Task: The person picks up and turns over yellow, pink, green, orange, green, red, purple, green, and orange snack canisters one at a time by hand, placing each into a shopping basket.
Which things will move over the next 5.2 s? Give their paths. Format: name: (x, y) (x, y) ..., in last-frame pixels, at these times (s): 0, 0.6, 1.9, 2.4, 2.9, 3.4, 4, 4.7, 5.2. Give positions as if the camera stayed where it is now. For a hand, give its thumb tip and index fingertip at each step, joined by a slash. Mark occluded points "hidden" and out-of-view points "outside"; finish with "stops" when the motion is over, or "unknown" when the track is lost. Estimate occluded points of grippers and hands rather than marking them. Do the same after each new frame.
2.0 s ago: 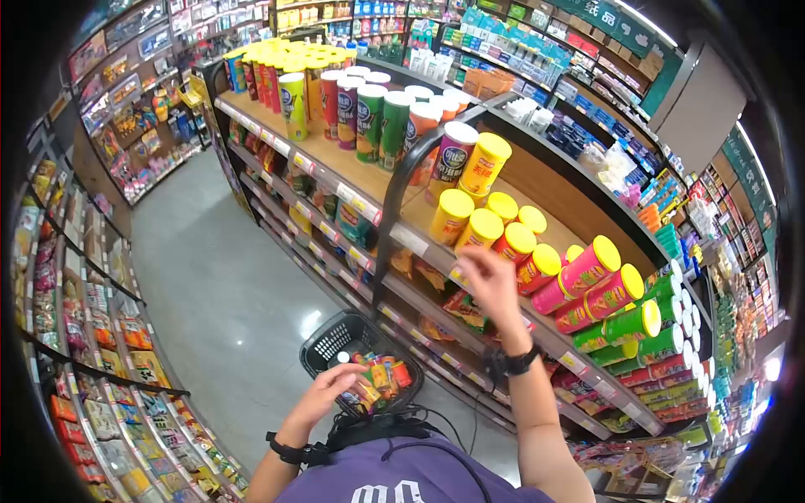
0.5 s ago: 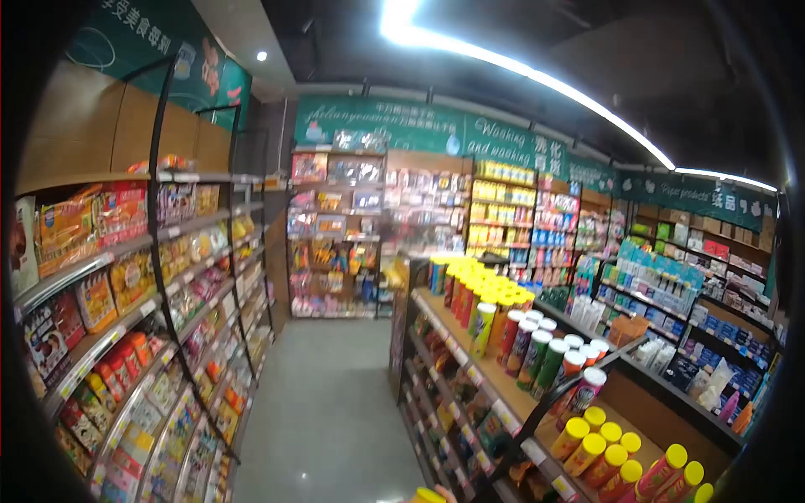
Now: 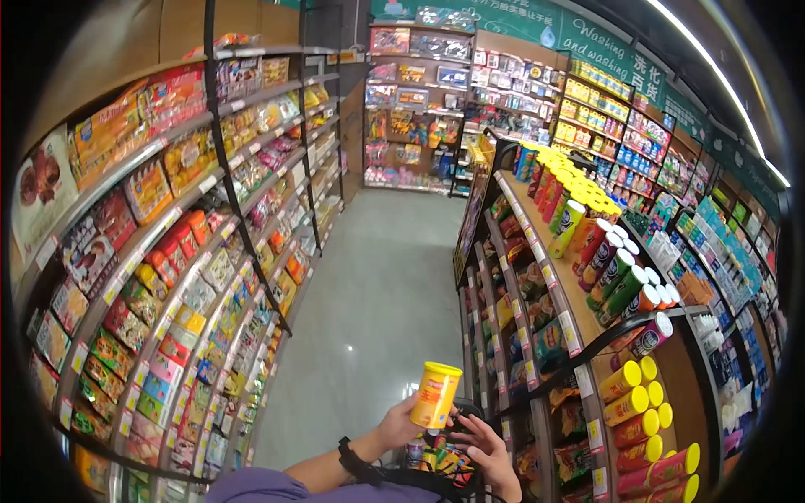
yellow chip canister: (435, 395) (430, 399) (476, 438) (452, 447) (452, 442) (452, 434) stops
pink chip canister with yellow lid: (674, 467) (674, 467) (674, 467) (674, 467) (674, 467) (674, 467) (674, 467) (680, 459) (503, 432)
left hand: (415, 390)/(447, 393) (408, 390)/(444, 395) (409, 395)/(416, 398) (370, 441)/(373, 447) (368, 449)/(371, 455) (384, 444)/(388, 449) (454, 413)/(461, 421) (479, 424)/(485, 430) (485, 453)/(499, 419)
right hand: (467, 448)/(471, 416) (471, 450)/(475, 419) (487, 428)/(477, 427) (447, 440)/(456, 445) (448, 435)/(460, 434) (458, 444)/(459, 443) (561, 463)/(566, 458) (677, 459)/(703, 442) (503, 443)/(532, 410)

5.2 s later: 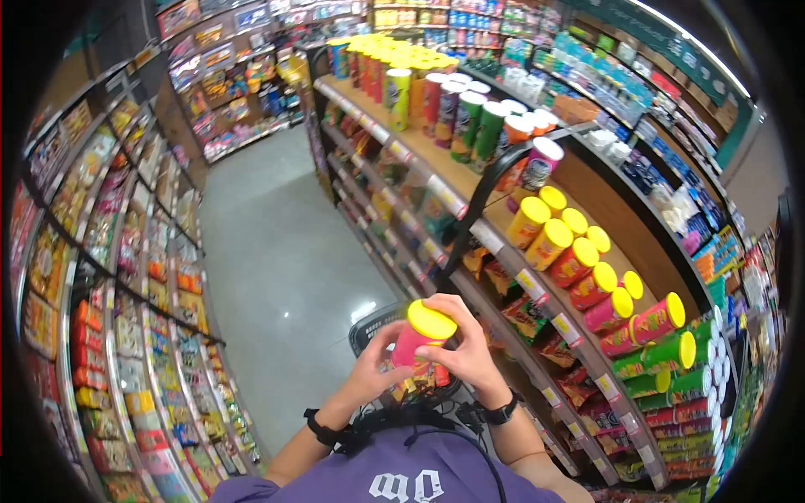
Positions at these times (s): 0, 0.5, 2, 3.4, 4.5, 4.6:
pink chip canister with yellow lid: (421, 334) (335, 352) (375, 330) (382, 349) hidden hidden
left hand: (413, 367)/(406, 325) (310, 353)/(347, 335) (344, 340)/(362, 316) (344, 410)/(352, 411) (403, 316)/(418, 320) (402, 321)/(416, 324)
right hand: (417, 353)/(427, 304) (390, 383)/(374, 348) (403, 353)/(398, 316) (383, 350)/(388, 341) (672, 347)/(691, 341) (684, 345)/(709, 338)

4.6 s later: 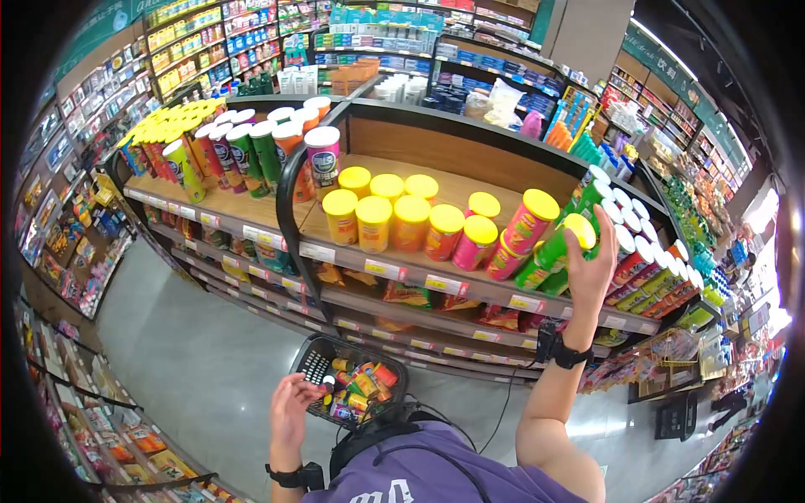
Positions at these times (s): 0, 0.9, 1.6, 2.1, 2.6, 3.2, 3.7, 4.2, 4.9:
green chip canister with yellow lid: (565, 243) (333, 371) (287, 400) (285, 400) (287, 394) (286, 395) (295, 390) (363, 353) (335, 370)
left hand: (286, 383)/(301, 376) (312, 412)/(303, 382) (276, 432)/(278, 401) (270, 433)/(277, 400) unknown
right hand: (571, 234)/(597, 211) (324, 380)/(316, 330) (309, 411)/(283, 379) (315, 415)/(286, 387) (315, 409)/(287, 381) (313, 408)/(287, 379) (312, 396)/(293, 365) (353, 350)/(353, 345) (332, 377)/(333, 362)

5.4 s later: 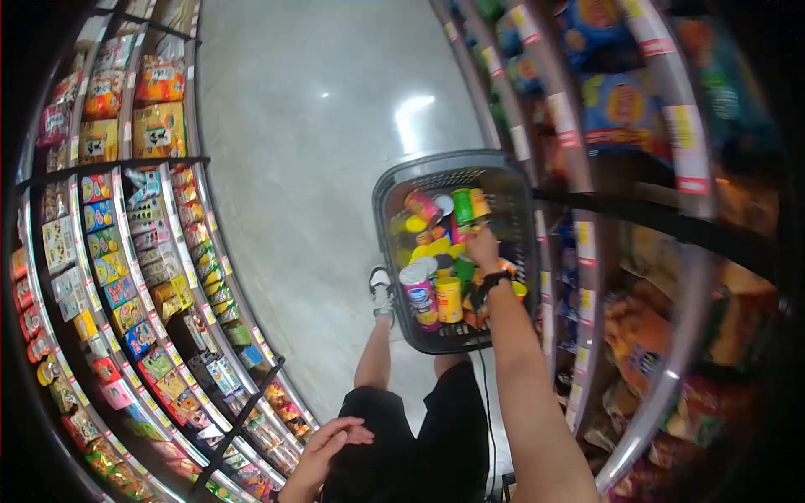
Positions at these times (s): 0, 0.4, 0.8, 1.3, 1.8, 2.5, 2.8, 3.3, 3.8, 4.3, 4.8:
pink chip canister with yellow lid: hidden hidden hidden hidden hidden outside outside outside (424, 395) (496, 276) (462, 217)
left hand: (343, 432)/(360, 423) outside unknown
right hand: (467, 233)/(474, 226) (593, 423)/(596, 403) unknown

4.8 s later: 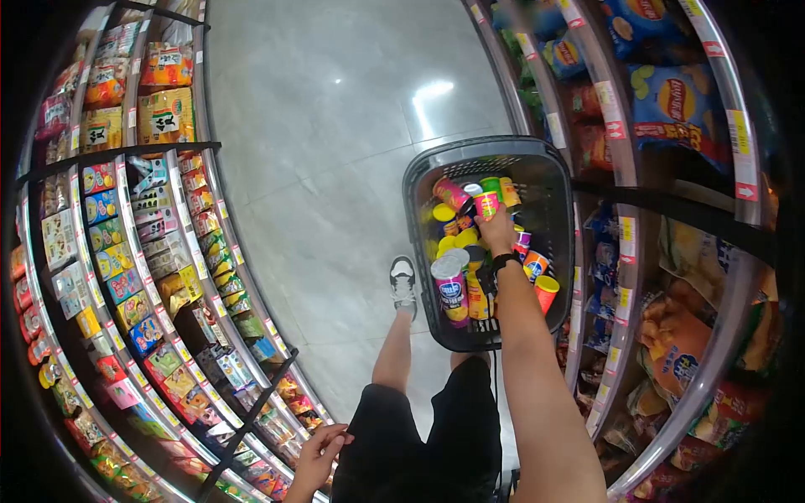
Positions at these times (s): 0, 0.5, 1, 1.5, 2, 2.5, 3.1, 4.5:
pink chip canister with yellow lid: (487, 206) (506, 232) (506, 232) (506, 232) hidden hidden hidden hidden
black shopping basket: (488, 243) (488, 243) (487, 242) (458, 228) stops
left hand: (341, 439)/(345, 427) (332, 452)/(339, 436) (360, 474)/(366, 464) outside outside outside outside outside
right hand: (478, 218)/(499, 208) (514, 285)/(522, 275) (499, 359)/(503, 344) (498, 395)/(501, 376) (516, 466)/(522, 453) outside unknown

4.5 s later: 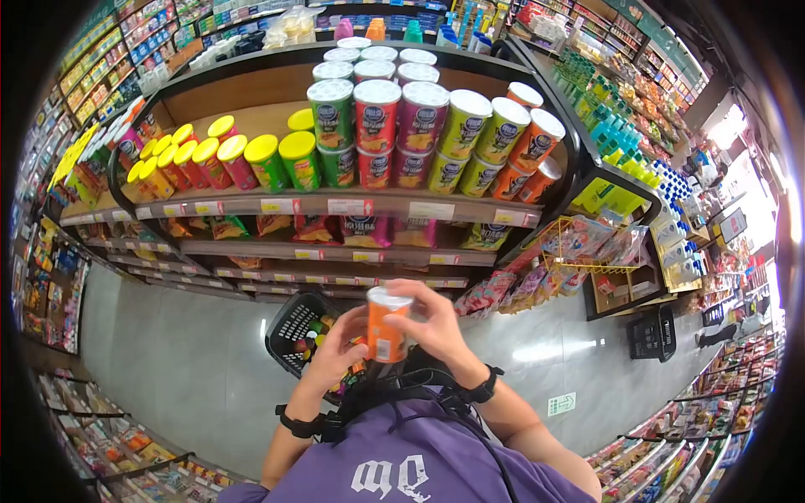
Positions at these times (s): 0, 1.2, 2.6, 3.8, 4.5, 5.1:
orange chip canister with white lid: (387, 324) (276, 359) (273, 361) (300, 369) (327, 377) hidden
left hand: (366, 346)/(363, 312) (235, 368)/(281, 340) (238, 368)/(285, 343) (309, 367)/(305, 374) (332, 373)/(327, 377) (286, 335)/(284, 336)
right hand: (390, 319)/(391, 291) (348, 377)/(330, 356) (339, 368)/(325, 351) (379, 352)/(374, 346) (373, 342)/(370, 336) (226, 493)/(221, 475)

